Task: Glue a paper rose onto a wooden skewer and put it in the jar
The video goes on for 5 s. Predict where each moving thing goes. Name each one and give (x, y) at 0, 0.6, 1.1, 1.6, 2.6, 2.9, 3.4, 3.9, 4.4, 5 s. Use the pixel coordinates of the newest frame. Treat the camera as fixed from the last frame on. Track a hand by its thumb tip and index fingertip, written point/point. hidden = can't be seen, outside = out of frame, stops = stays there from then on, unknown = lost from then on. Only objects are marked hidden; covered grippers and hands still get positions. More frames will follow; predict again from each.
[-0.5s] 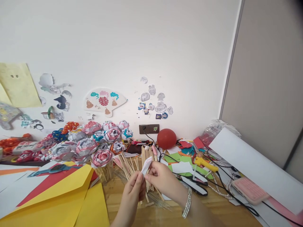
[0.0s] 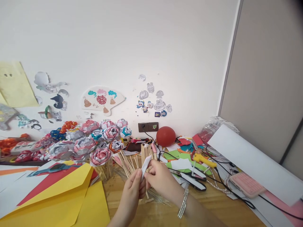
folded white paper flower: (145, 166) (137, 165) (149, 178) hidden hidden hidden (155, 175) (148, 169) (142, 172) (139, 170)
black-handled scissors: (188, 177) (188, 177) (188, 177) (188, 177) (188, 177) (188, 177) (188, 177) (188, 177) (183, 176) (178, 172)
left hand: (142, 170)/(140, 183) (137, 164)/(138, 176) (148, 177)/(146, 190) (154, 178)/(149, 190) (159, 189)/(154, 204) (153, 178)/(150, 191) (149, 176)/(147, 188) (148, 172)/(147, 181) (144, 170)/(142, 170) (142, 168)/(139, 170)
right hand: (147, 175)/(145, 174) (154, 180)/(156, 187) (156, 182)/(159, 185) (148, 169)/(152, 174) (157, 180)/(161, 181) (154, 178)/(155, 184) (156, 187)/(162, 193) (173, 164)/(170, 161) (195, 177)/(187, 176) (187, 181)/(180, 170)

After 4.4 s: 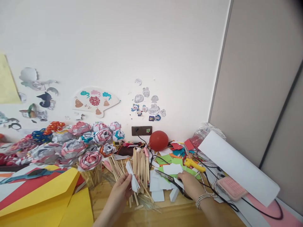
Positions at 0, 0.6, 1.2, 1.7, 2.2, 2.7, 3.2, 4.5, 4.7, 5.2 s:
folded white paper flower: (133, 177) (130, 176) (133, 179) (136, 187) (138, 186) (139, 188) (139, 190) (138, 184) (136, 182) (144, 186)
black-handled scissors: (174, 182) (169, 177) (147, 190) (147, 190) (147, 188) (147, 189) (146, 190) (152, 181) (154, 180) (154, 176)
left hand: (136, 176)/(133, 176) (133, 174)/(130, 175) (136, 178)/(134, 178) (139, 183)/(138, 184) (138, 181)/(139, 183) (141, 180)/(140, 184) (142, 181)/(140, 186) (141, 179)/(140, 185) (139, 177)/(138, 181) (147, 183)/(145, 185)
right hand: (186, 182)/(178, 182) (178, 186)/(172, 176) (153, 210)/(153, 190) (152, 204)/(150, 193) (155, 197)/(151, 192) (150, 205)/(151, 188) (147, 206)/(151, 193) (154, 191)/(155, 187) (162, 191)/(157, 181) (160, 182)/(156, 186)

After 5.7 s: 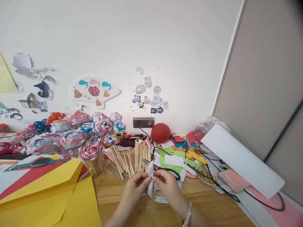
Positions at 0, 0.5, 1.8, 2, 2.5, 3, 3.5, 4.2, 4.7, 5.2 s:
left hand: (153, 178)/(150, 181) (155, 181)/(154, 188) (148, 180)/(143, 161) (148, 185)/(141, 159) (142, 182)/(141, 168) (144, 183)/(147, 180) (147, 181)/(149, 185) (146, 182)/(150, 186) (143, 184)/(148, 185) (145, 180)/(147, 181)
right hand: (153, 176)/(152, 177) (156, 174)/(155, 179) (151, 184)/(146, 180) (154, 183)/(147, 177) (156, 191)/(147, 177) (155, 192)/(146, 179) (157, 187)/(150, 178) (154, 186)/(153, 180) (152, 183)/(153, 182) (157, 183)/(157, 182)

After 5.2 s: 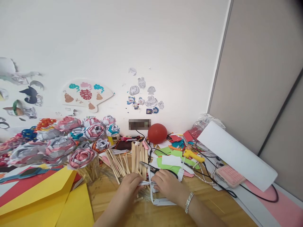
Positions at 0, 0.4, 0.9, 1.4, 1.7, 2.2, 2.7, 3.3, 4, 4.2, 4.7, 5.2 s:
folded white paper flower: (150, 183) (149, 180) (147, 181) (149, 184) (153, 185) (152, 175) (142, 182) (143, 185) (148, 185) (149, 186) (150, 188) (149, 184)
left hand: (142, 184)/(144, 184) (144, 182)/(144, 179) (144, 179)/(142, 172) (144, 179)/(141, 182) (146, 187)/(141, 195) (142, 174)/(143, 185) (143, 177)/(140, 180) (143, 177)/(141, 180) (146, 188)/(147, 189) (146, 187)/(147, 190) (145, 187)/(147, 197) (145, 184)/(145, 179)
right hand: (154, 185)/(154, 184) (154, 185)/(151, 178) (157, 175)/(156, 165) (153, 179)/(152, 179) (155, 178)/(155, 178) (157, 171)/(156, 173) (157, 178)/(154, 174) (149, 195)/(148, 187) (154, 184)/(150, 187) (152, 189)/(151, 187) (154, 187)/(153, 193) (152, 186)/(150, 179)

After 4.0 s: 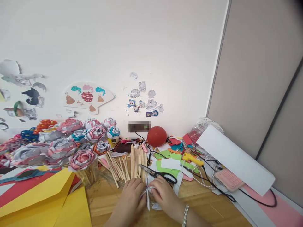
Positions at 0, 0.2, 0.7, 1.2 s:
left hand: (145, 192)/(147, 192) (146, 191)/(147, 194) (145, 191)/(146, 201) (144, 187)/(144, 183)
right hand: (153, 188)/(150, 190) (151, 192)/(150, 191) (153, 191)/(152, 197) (152, 189)/(150, 182)

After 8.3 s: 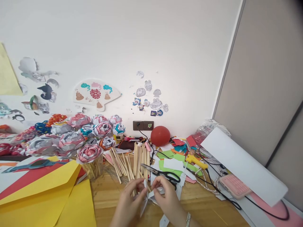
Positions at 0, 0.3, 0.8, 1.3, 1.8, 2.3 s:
folded white paper flower: (148, 192) (147, 192) (148, 191) (149, 191) (148, 199) (151, 205)
left hand: (147, 187)/(146, 184) (148, 189)/(149, 188) (147, 190)/(146, 192) (146, 194)/(149, 196) (148, 186)/(145, 194) (152, 195)/(148, 194)
right hand: (157, 191)/(154, 189) (154, 193)/(148, 185) (153, 191)/(150, 188) (154, 192)/(149, 192) (151, 193)/(150, 191) (152, 197)/(151, 190)

